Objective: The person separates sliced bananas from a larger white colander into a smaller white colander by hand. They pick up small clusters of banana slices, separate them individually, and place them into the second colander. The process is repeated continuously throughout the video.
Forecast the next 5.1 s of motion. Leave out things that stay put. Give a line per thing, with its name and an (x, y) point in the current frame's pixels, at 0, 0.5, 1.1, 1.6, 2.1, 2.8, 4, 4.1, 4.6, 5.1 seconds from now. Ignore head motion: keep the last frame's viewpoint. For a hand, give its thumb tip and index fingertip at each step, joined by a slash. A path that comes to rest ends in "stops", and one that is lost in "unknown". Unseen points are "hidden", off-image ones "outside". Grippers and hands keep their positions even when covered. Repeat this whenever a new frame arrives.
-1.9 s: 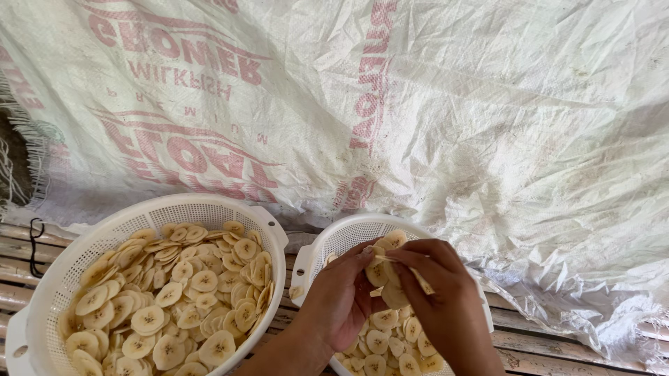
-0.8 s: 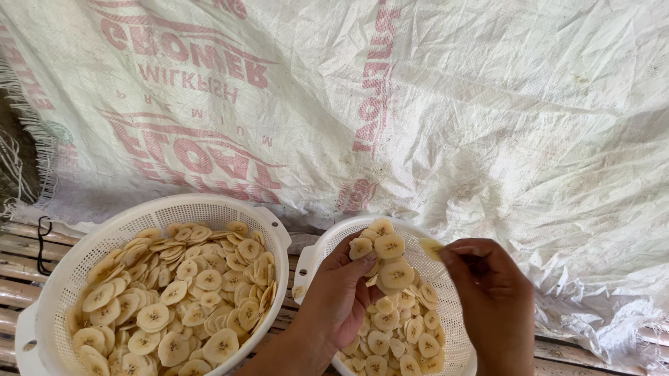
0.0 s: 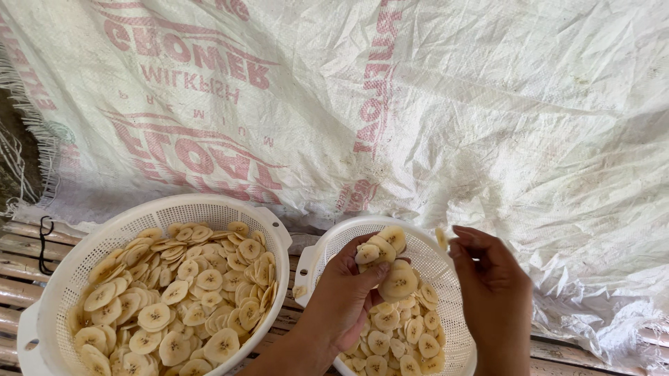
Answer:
cluster of banana slices: (388, 259) (396, 270) (387, 265) (381, 261) (385, 258) (378, 261) (373, 248) (373, 247) (377, 249) (367, 242)
left hand: (387, 263)/(390, 240) (381, 256)/(399, 246) (376, 244)/(384, 241) (384, 260)/(378, 237) (389, 263)/(381, 236) (384, 265)/(379, 235) (374, 271)/(365, 215) (373, 268)/(363, 213) (386, 266)/(372, 211) (380, 251)/(357, 209)
right hand: (454, 249)/(456, 233) (428, 259)/(427, 243) (406, 265)/(410, 249) (410, 274)/(407, 252) (438, 245)/(436, 235) (430, 251)/(422, 246) (432, 248)/(425, 239) (441, 244)/(440, 232) (395, 266)/(403, 231) (406, 261)/(406, 238)

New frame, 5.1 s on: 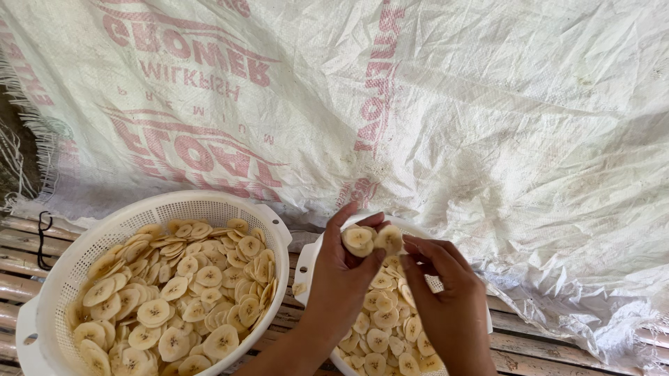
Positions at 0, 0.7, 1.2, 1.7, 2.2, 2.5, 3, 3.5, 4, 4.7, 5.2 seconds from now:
cluster of banana slices: (369, 241) (365, 242) (372, 245) (370, 241) (370, 244) (374, 249) (361, 236) (385, 247) (385, 254) (364, 247) (370, 252)
left hand: (382, 251)/(359, 208) (382, 253)/(363, 204) (381, 251)/(370, 216) (378, 248)/(366, 215) (380, 249)/(374, 219) (393, 259)/(380, 222) (364, 237)/(369, 214) (378, 250)/(395, 231) (394, 257)/(398, 243) (383, 250)/(381, 238) (358, 247)/(370, 227)
right hand: (408, 260)/(408, 238) (431, 254)/(436, 231) (417, 267)/(409, 245) (435, 256)/(435, 234) (425, 253)/(420, 236) (417, 258)/(412, 239) (434, 260)/(425, 247) (396, 261)/(394, 238) (405, 263)/(405, 251) (433, 254)/(433, 244) (418, 260)/(417, 248)

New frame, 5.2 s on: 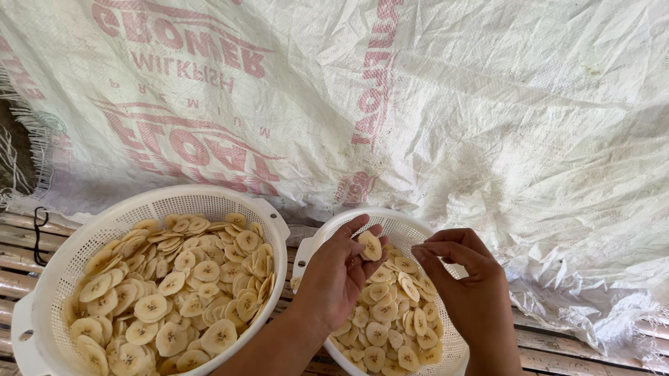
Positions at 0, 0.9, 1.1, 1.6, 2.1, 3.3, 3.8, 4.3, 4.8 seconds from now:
cluster of banana slices: (369, 247) (380, 243) (394, 250) hidden hidden hidden hidden hidden hidden
cluster of banana slices: hidden hidden hidden hidden (145, 289) (361, 274) (358, 261) (374, 259) (359, 248)
left hand: (357, 242)/(369, 222) (371, 254)/(367, 198) (380, 265)/(382, 202) (232, 229)/(241, 186) (127, 315)/(136, 272) (368, 278)/(380, 225) (360, 267)/(369, 213) (379, 270)/(371, 204) (342, 253)/(353, 206)
right hand: (417, 254)/(417, 243) (427, 253)/(418, 235) (411, 258)/(412, 234) (428, 249)/(428, 234) (422, 251)/(419, 233) (385, 282)/(376, 251) (429, 247)/(425, 234) (395, 268)/(388, 248) (382, 270)/(383, 250)

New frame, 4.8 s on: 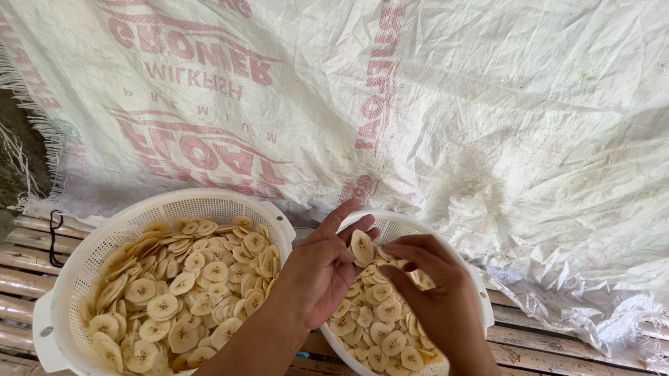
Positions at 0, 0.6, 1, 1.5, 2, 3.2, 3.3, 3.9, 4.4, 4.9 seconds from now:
cluster of banana slices: (364, 249) (376, 250) (387, 253) hidden hidden hidden hidden hidden hidden hidden
cluster of banana slices: hidden hidden hidden hidden hidden (389, 256) (386, 247) (370, 228) (370, 226) (380, 228)
left hand: (347, 254)/(357, 207) (368, 260)/(363, 204) (373, 266)/(377, 198) (173, 263)/(173, 227) (112, 284)/(125, 265) (378, 244)/(388, 231) (372, 239)/(383, 227) (360, 235)/(366, 216) (373, 252)/(363, 210) (385, 270)/(370, 207)
right hand: (386, 270)/(387, 250) (394, 264)/(390, 239) (400, 263)/(398, 242) (442, 244)/(439, 234) (439, 248)/(433, 236) (415, 253)/(410, 236) (434, 244)/(430, 230) (397, 262)/(390, 244) (400, 268)/(391, 253) (402, 267)/(396, 254)

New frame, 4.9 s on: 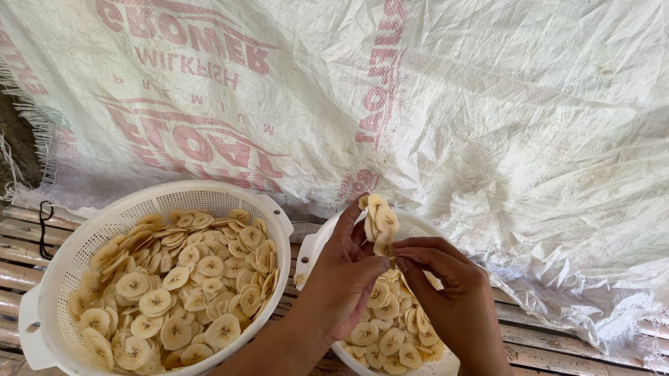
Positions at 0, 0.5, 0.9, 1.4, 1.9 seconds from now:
cluster of banana slices: (380, 223) (373, 218) (379, 215) (387, 224) (383, 241)
left hand: (385, 267)/(370, 202) (374, 251)/(361, 197) (374, 243)/(368, 201) (371, 236)/(382, 220) (376, 236)/(382, 229)
right hand: (402, 263)/(396, 250) (451, 241)/(449, 227) (425, 256)/(419, 243) (397, 254)/(401, 227) (437, 245)/(429, 234)

